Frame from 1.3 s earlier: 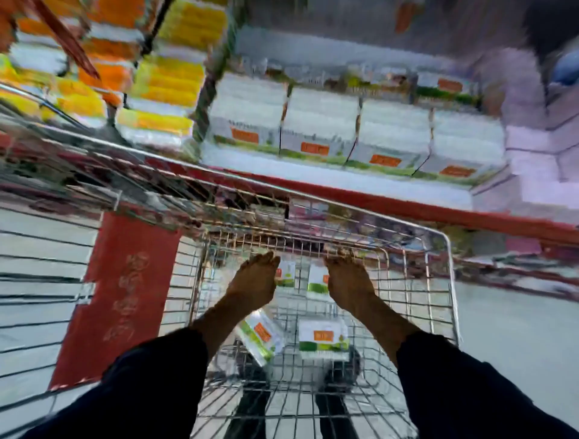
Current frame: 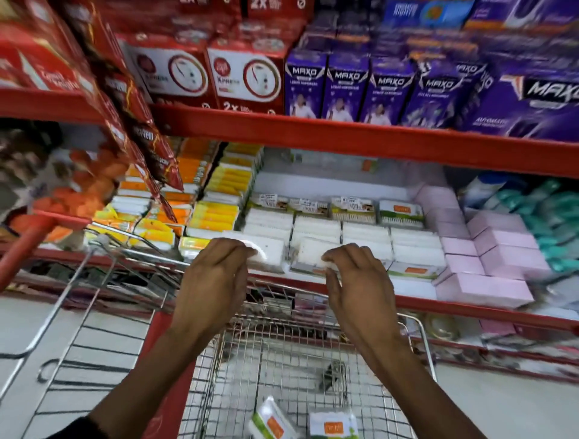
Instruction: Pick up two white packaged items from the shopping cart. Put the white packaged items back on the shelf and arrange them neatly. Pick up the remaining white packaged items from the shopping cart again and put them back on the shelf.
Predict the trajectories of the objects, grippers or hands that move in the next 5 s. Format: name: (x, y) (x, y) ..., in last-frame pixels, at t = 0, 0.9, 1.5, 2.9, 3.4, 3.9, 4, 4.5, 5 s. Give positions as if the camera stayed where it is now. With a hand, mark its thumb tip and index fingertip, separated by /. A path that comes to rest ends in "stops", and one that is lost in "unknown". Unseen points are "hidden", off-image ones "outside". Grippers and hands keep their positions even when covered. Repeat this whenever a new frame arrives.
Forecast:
white cotton swab pack with orange and green label: (257, 251) (264, 260) (259, 257) stops
white cotton swab pack with orange and green label: (317, 255) (305, 264) (310, 264) (310, 264) (310, 264) (310, 264) (310, 264) (310, 264) (319, 264)
white cotton swab pack with orange and green label: (272, 423) (272, 423) (280, 437) (382, 275) (389, 272) (382, 272) (381, 273) (377, 273) (369, 270)
white cotton swab pack with orange and green label: (333, 427) (333, 427) (328, 432) (441, 270) (423, 277) (415, 279) (414, 279) (413, 279) (424, 281)
left hand: (239, 266)/(251, 253) (246, 270)/(263, 256) (264, 426)/(284, 396) (354, 292)/(372, 277) (368, 282)/(383, 270) (360, 286)/(375, 273) (362, 286)/(375, 274) (361, 283)/(374, 272) (310, 282)/(316, 265)
right hand: (330, 273)/(325, 260) (320, 277)/(308, 261) (335, 412)/(327, 392) (461, 292)/(452, 274) (446, 299)/(431, 276) (437, 303)/(424, 281) (432, 294)/(422, 276) (429, 287)/(419, 276) (378, 279)/(368, 267)

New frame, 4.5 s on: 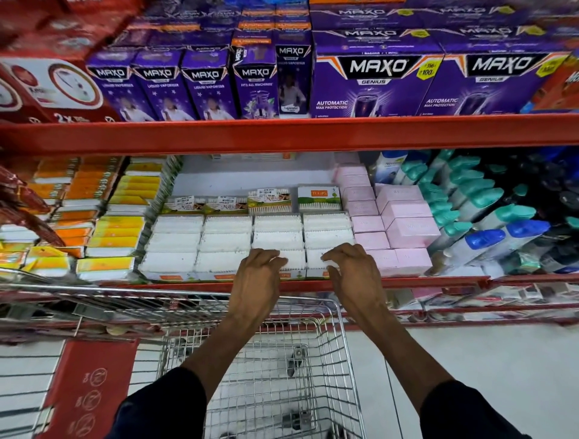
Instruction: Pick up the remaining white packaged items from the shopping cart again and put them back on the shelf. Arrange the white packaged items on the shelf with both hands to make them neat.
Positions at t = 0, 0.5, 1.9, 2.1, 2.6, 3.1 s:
white cotton swab pack with orange and green label: (284, 263) (272, 263) (280, 264) stops
white cotton swab pack with orange and green label: (326, 262) (337, 262) stops
left hand: (269, 276)/(282, 263) (216, 284)/(222, 266) (154, 284)/(169, 267) (158, 281)/(170, 264) (188, 305)/(170, 265) (271, 308)/(263, 264)
right hand: (334, 270)/(324, 260) (281, 271)/(271, 259) (226, 275)/(210, 265) (220, 274)/(212, 260) (201, 301)/(210, 263) (292, 290)/(312, 255)

